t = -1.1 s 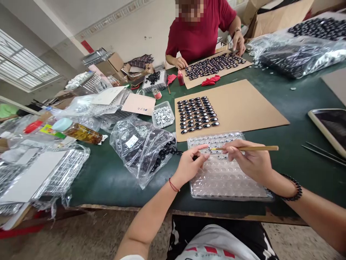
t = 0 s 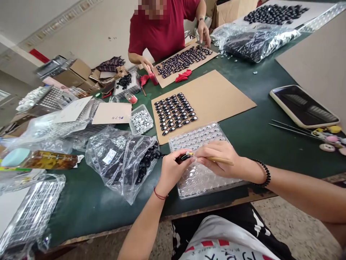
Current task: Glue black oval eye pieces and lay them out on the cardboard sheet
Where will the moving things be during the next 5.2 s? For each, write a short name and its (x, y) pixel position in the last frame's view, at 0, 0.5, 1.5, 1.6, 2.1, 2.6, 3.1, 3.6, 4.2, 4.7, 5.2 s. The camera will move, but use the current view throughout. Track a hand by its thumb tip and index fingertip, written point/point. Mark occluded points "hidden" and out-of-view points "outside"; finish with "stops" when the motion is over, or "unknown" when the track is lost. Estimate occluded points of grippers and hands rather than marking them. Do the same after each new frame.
wooden picker stick with yellow tip: (212, 159) (212, 160) (206, 165) (207, 142) (193, 148) (208, 96) (200, 110) (207, 99) (203, 143) (202, 152) (214, 146)
black oval eye piece: (185, 156) (185, 157) (186, 155) (187, 157) (192, 156) (205, 107) hidden hidden (201, 115) stops
left hand: (194, 158)/(191, 153) (194, 159)/(193, 152) (188, 154)/(193, 152) (188, 154)/(192, 154) (193, 158)/(189, 145) (164, 149)/(163, 143) (169, 146)/(175, 143) (178, 150)/(179, 149) (181, 152)/(185, 150) (184, 153)/(185, 158) (187, 157)/(188, 153)
right hand: (199, 160)/(196, 160) (198, 162)/(197, 162) (195, 161)/(197, 161) (200, 145)/(200, 154) (195, 158)/(193, 158) (208, 108)/(205, 107) (203, 112)/(203, 113) (204, 105)/(205, 110) (194, 149)/(200, 152) (195, 156)/(196, 156) (198, 151)/(195, 156)

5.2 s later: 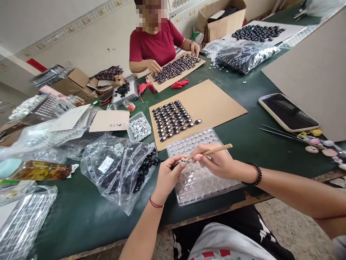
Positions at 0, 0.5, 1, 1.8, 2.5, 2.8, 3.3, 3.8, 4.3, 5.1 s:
wooden picker stick with yellow tip: (210, 152) (217, 147) (213, 162) (210, 166) (192, 151) (202, 121) (197, 112) (206, 111) (211, 136) (208, 159)
black oval eye piece: (176, 163) (175, 160) (185, 162) (185, 161) (186, 156) (192, 130) (195, 117) stops
left hand: (185, 163)/(186, 159) (184, 153)/(180, 156) (195, 164)/(193, 158) (190, 162)/(191, 157) (188, 157)/(187, 151) (178, 154)/(179, 150) (176, 161)/(172, 153) (170, 157)/(170, 155) (175, 154)/(178, 155) (187, 161)/(187, 166)
right hand: (196, 157)/(193, 162) (203, 152)/(200, 160) (199, 162)/(198, 166) (195, 167)/(193, 167) (190, 160)/(189, 161) (195, 130)/(192, 129) (198, 115)/(198, 116) (200, 112)/(201, 122) (199, 142)/(203, 149) (192, 162)/(192, 165)

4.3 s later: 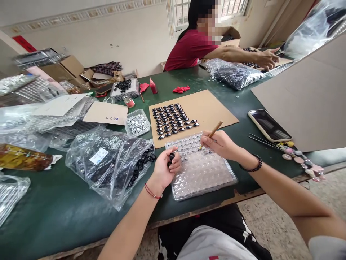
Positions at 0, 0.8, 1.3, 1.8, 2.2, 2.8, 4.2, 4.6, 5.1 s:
wooden picker stick with yellow tip: (211, 135) (208, 154) (214, 147) (220, 141) (215, 144) (205, 156) (193, 112) (191, 114) (199, 116)
black oval eye piece: hidden (180, 159) (177, 159) (180, 158) (182, 157) (183, 157) (193, 118) stops
left hand: (176, 150)/(178, 150) (187, 156)/(186, 161) (189, 157)/(187, 152) (140, 129)/(143, 128) (190, 156)/(188, 158) (190, 159)/(189, 154) (150, 135)/(152, 134) (149, 135)/(152, 134) (138, 119)/(137, 117)
right hand: (201, 139)/(202, 147) (194, 156)/(193, 159) (200, 149)/(196, 153) (209, 139)/(202, 147) (203, 145)/(198, 151) (192, 158)/(191, 160) (196, 114)/(194, 115) (194, 115)/(194, 117) (195, 119)/(193, 127)

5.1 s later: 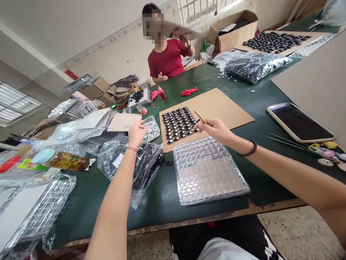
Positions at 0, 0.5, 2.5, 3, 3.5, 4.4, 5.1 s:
wooden picker stick with yellow tip: (202, 119) (195, 151) (215, 151) (218, 156) (211, 161) (207, 147) (200, 128)
black oval eye piece: hidden hidden (176, 155) (189, 163) (190, 162) (190, 164) (195, 138)
left hand: (146, 126)/(146, 124) (168, 148)/(169, 142) (182, 155)/(180, 158) (195, 162)/(195, 163) (196, 164)/(195, 157) (196, 165)/(196, 162) (185, 159)/(181, 149)
right hand: (197, 123)/(197, 130) (189, 155)/(196, 162) (198, 153)/(199, 157) (199, 157)/(201, 161) (196, 161)/(197, 162) (196, 152)/(200, 162) (198, 135)/(195, 135)

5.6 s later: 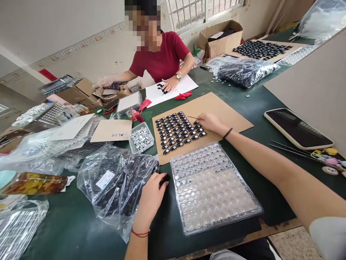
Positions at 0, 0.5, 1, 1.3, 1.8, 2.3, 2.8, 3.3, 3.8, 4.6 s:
wooden picker stick with yellow tip: (195, 118) (209, 112) (196, 168) (206, 174) (207, 177) (225, 165) (240, 156) (223, 180) (218, 182) (208, 161)
black oval eye piece: (166, 178) (163, 177) (172, 181) (181, 186) (184, 183) (182, 183) (186, 181) (190, 180) (191, 180) (195, 185)
left hand: (166, 182)/(168, 176) (166, 177)/(166, 176) (175, 163)/(177, 164) (192, 178)/(193, 173) (193, 177)/(194, 180) (192, 177)/(193, 174) (162, 158)/(166, 155) (198, 179)/(195, 175) (199, 181)/(197, 172) (204, 186)/(204, 179)
right hand: (198, 121)/(197, 122) (204, 112)/(199, 124) (190, 176)/(192, 178) (197, 180)/(201, 179) (198, 181)/(200, 179) (207, 169)/(206, 171) (225, 158)/(219, 164) (206, 181)/(205, 182) (202, 185)/(202, 185) (206, 160)/(211, 176)

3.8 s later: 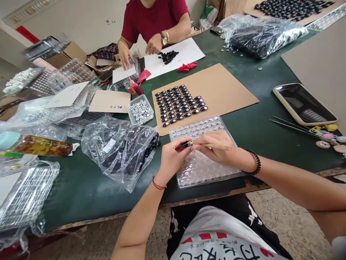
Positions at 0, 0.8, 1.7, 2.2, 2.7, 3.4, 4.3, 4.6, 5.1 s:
wooden picker stick with yellow tip: (212, 146) (205, 127) (197, 85) (203, 79) (212, 119) (227, 116) (218, 122) (220, 121) (222, 125)
black oval eye piece: (186, 144) (189, 149) (196, 91) (195, 94) stops
handful of black oval pieces: hidden hidden hidden (154, 139) (144, 144) (151, 154) (176, 155) (178, 153) (180, 149)
left hand: (194, 147)/(192, 140) (198, 150)/(198, 146) (159, 140)/(156, 137) (157, 142)/(155, 141) (144, 140)/(145, 138) (145, 144)/(148, 141) (181, 137)/(185, 133) (186, 141)/(186, 134) (184, 140)/(185, 133)
right hand: (196, 148)/(196, 149) (202, 125)/(205, 141) (198, 90)/(197, 91) (201, 83)/(201, 87) (206, 118)/(203, 130) (217, 119)/(213, 129) (203, 126)/(198, 133) (204, 126)/(199, 132) (210, 129)/(200, 134)

